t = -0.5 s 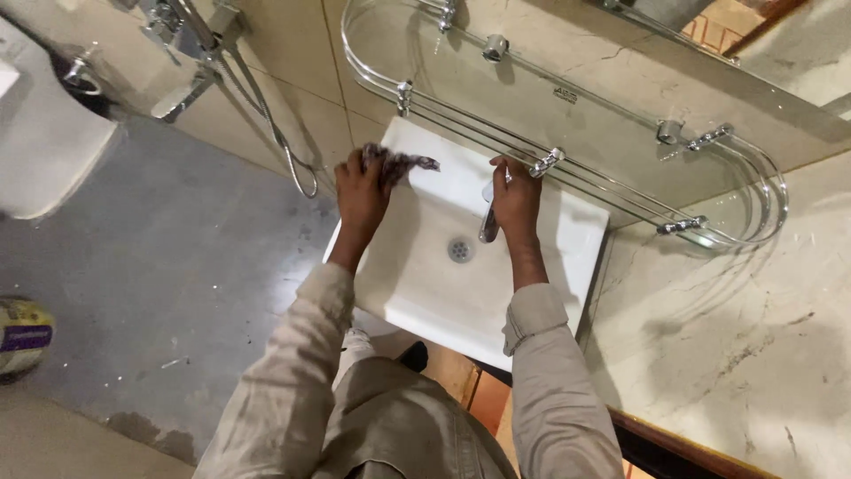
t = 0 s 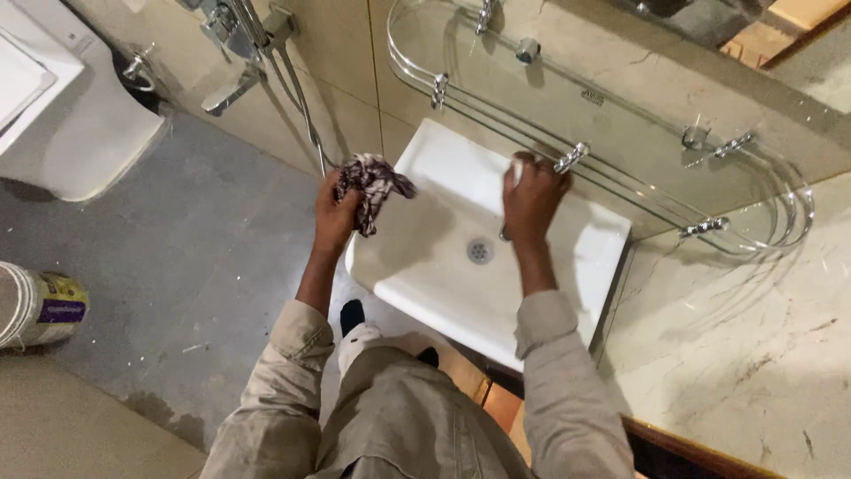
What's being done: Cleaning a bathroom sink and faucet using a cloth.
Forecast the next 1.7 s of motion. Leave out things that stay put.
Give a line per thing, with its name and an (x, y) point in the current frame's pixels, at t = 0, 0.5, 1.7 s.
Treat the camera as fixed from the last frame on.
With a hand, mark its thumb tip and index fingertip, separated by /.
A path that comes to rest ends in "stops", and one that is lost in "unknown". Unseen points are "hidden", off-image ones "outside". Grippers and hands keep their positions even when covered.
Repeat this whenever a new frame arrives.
purple and white checked cloth: (371, 185) (443, 175) (449, 138)
left hand: (356, 192)/(355, 178) (451, 182)/(441, 157) (454, 161)/(462, 150)
right hand: (508, 168)/(516, 160) (478, 164)/(474, 144) (517, 182)/(538, 169)

